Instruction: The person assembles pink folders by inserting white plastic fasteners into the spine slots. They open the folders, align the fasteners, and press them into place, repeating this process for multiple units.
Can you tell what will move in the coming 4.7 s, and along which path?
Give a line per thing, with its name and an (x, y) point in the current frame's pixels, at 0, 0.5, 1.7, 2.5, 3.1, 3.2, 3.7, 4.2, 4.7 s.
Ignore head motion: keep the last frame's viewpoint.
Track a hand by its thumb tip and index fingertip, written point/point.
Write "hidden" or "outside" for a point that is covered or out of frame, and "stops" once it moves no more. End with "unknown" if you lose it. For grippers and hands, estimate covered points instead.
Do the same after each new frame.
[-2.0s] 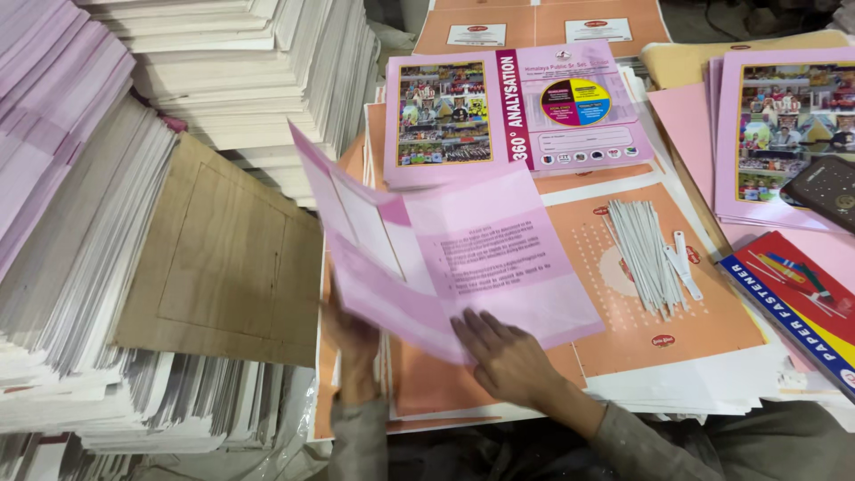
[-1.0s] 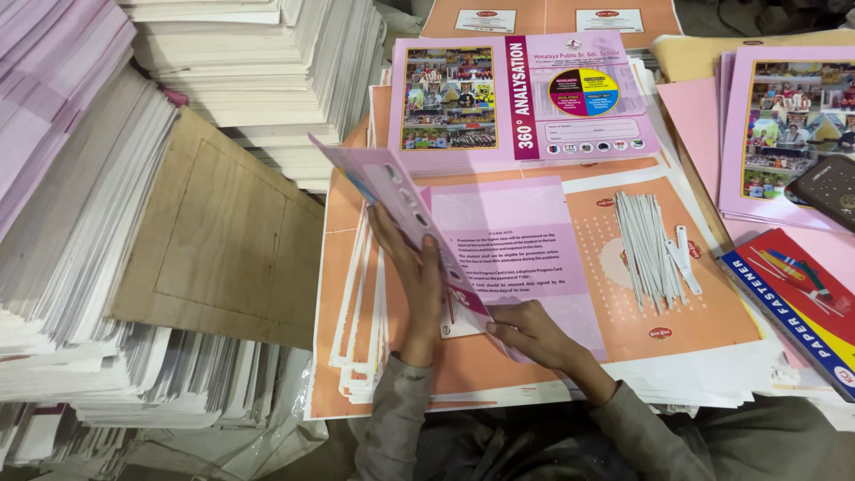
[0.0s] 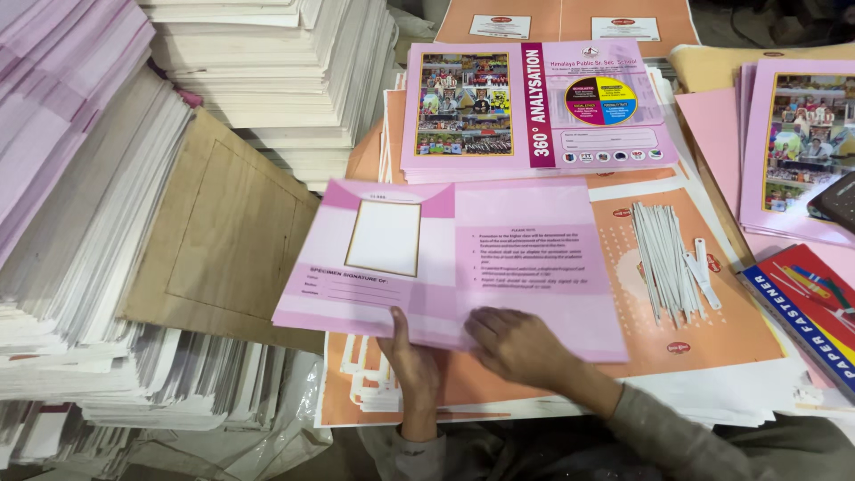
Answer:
pink printed folder: (452, 270) (454, 275) (554, 273) (554, 294) (556, 287) (561, 293) (539, 282) (483, 268) (500, 241)
pink printed folder: (454, 263) (454, 268) hidden hidden hidden hidden hidden (485, 240) hidden
left hand: (391, 318)/(381, 299) (420, 329)/(389, 312) (557, 256)/(532, 215) (512, 262)/(505, 237) (533, 281)/(509, 250) (529, 256)/(506, 225) (471, 185)/(447, 196) (323, 260)/(329, 230) (400, 235)/(387, 229)
right hand: (472, 354)/(472, 318) (479, 368)/(461, 323) (517, 333)/(521, 305) (523, 471)/(522, 442) (505, 404)/(503, 382) (501, 406)/(503, 380) (509, 408)/(505, 383) (584, 307)/(600, 290) (579, 287)/(584, 272)

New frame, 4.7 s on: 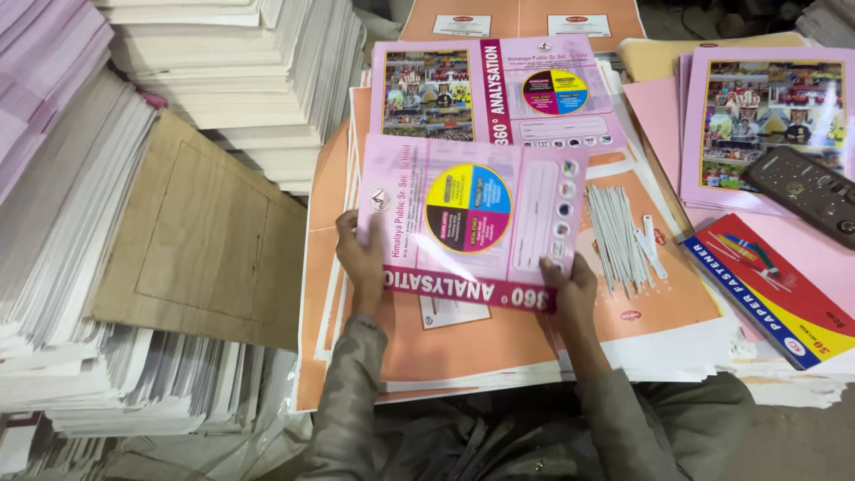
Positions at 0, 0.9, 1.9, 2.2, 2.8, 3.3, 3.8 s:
pink printed folder: (470, 220) (531, 271) (512, 232) (486, 259) (436, 278) (447, 269) (460, 282)
pink printed folder: hidden hidden (556, 228) (506, 267) (437, 268) (447, 260) (513, 93)
left hand: (373, 218)/(361, 214) (497, 235)/(474, 214) (587, 365)/(598, 274) (488, 340)/(472, 282) (376, 341)/(376, 331) (398, 358)/(397, 353) (418, 382)/(424, 379)
right hand: (546, 261)/(551, 247) (497, 353)/(505, 339) (492, 368)/(498, 339) (581, 336)/(607, 303) (578, 316)/(581, 313) (600, 257)/(605, 246) (654, 73)/(660, 63)

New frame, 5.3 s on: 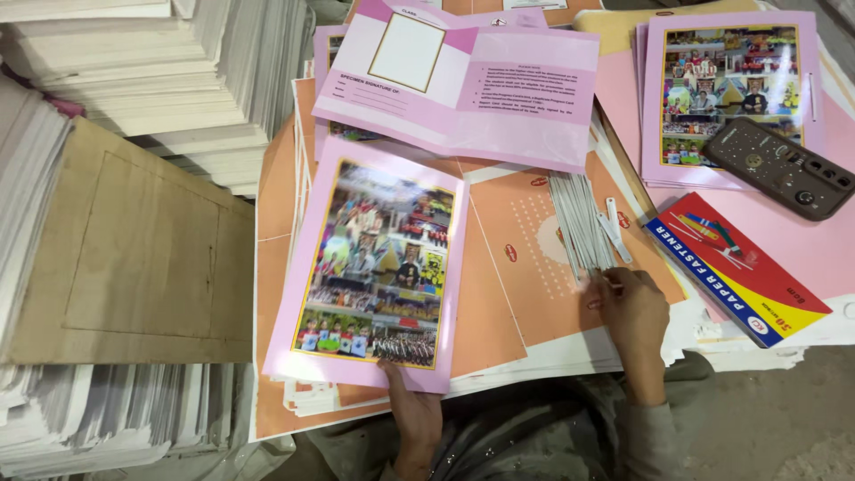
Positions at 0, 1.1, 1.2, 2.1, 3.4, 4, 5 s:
white plastic fastener strip: (597, 267) hidden hidden (457, 275) (459, 296) stops
left hand: (383, 366)/(396, 341) (388, 382)/(401, 355) stops
right hand: (598, 273)/(607, 274) (514, 282)/(512, 285) (491, 288)/(496, 287) (470, 263)/(464, 258) (463, 297)/(460, 282) (463, 291)/(465, 281) (456, 304)/(456, 286)

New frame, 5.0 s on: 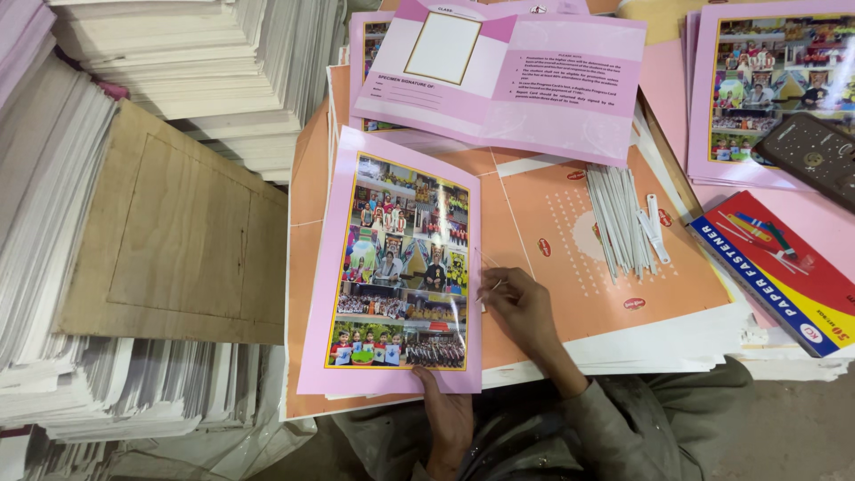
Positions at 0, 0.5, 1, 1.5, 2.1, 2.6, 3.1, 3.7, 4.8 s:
pink printed folder: (398, 265) (400, 261) (480, 286) (472, 283) stops
white plastic fastener strip: (486, 293) (479, 298) (475, 278) (475, 278) (476, 268) (475, 266) (473, 254) stops
left hand: (414, 370)/(426, 342) (428, 370)/(439, 345) (546, 391)/(520, 328) (537, 396)/(514, 325) (537, 400)/(515, 324) (468, 290)/(467, 277) (484, 266)/(464, 241) (476, 264)/(463, 233) (468, 247)/(471, 223)
right hand: (485, 296)/(486, 278) (480, 296)/(486, 289) (650, 298)/(647, 293) (491, 272)/(492, 258) (469, 232)/(475, 233) (474, 230)/(475, 231) (472, 221)/(475, 220) (476, 246)/(477, 226) (488, 258)/(477, 239)

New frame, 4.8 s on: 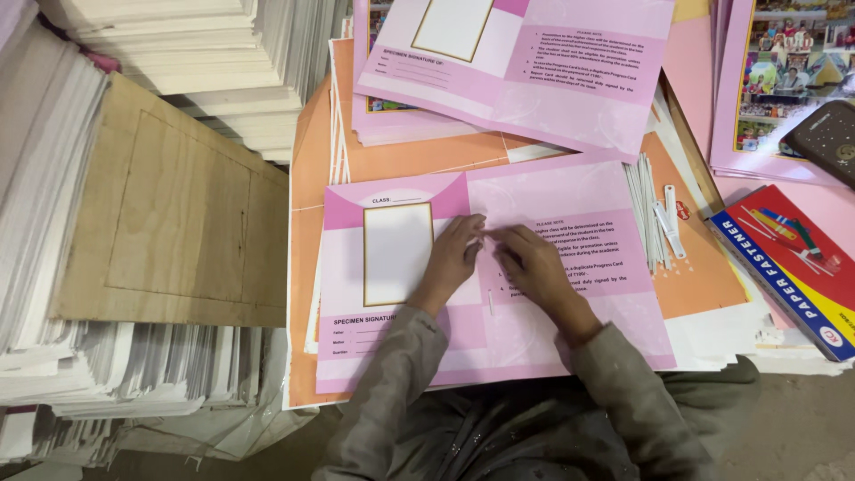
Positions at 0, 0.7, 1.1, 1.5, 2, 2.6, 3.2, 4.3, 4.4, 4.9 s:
pink printed folder: (481, 278) (480, 277) (481, 276) (477, 280) (478, 284) (481, 290) (478, 311) (570, 187) (545, 227) (525, 258)
white plastic fastener strip: (485, 254) (483, 262) (483, 262) (481, 260) (479, 263) (485, 270) (481, 285) hidden hidden hidden
left hand: (478, 243)/(482, 218) (482, 245)/(486, 223) (482, 242)/(485, 222) (487, 289)/(475, 235) (482, 351)/(474, 290) (476, 383)/(478, 337) (500, 418)/(496, 388) (562, 265)/(527, 216) (549, 261)/(537, 227) (527, 266)/(521, 244)
right hand: (499, 256)/(489, 236) (503, 306)/(493, 292) (502, 304)/(500, 295) (498, 324)/(492, 308) (490, 321)/(487, 304) (498, 319)/(488, 305) (498, 327)/(490, 319) (567, 223)/(563, 220) (567, 239)/(561, 235) (574, 346)/(568, 339)

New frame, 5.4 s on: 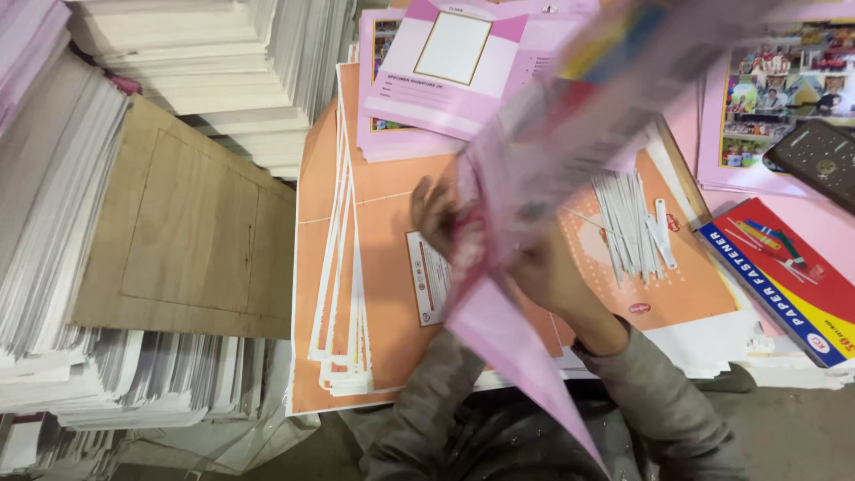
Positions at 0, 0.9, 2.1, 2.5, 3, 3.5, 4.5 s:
pink printed folder: (514, 220) (463, 275) (465, 275) stops
white plastic fastener strip: hidden (472, 261) (482, 244) (482, 239) (476, 246) (474, 252) (469, 257)
left hand: (530, 259)/(534, 241) (456, 367)/(457, 347) (463, 296)/(459, 287) (457, 299)/(459, 296) (464, 290)/(455, 281) (462, 299)/(454, 284) (467, 281)/(456, 261)
right hand: (496, 252)/(486, 243) (464, 296)/(463, 293) (484, 240)/(494, 244) (483, 238)/(497, 242) (480, 241)/(491, 240) (483, 259)/(477, 249) (479, 267)/(471, 257)

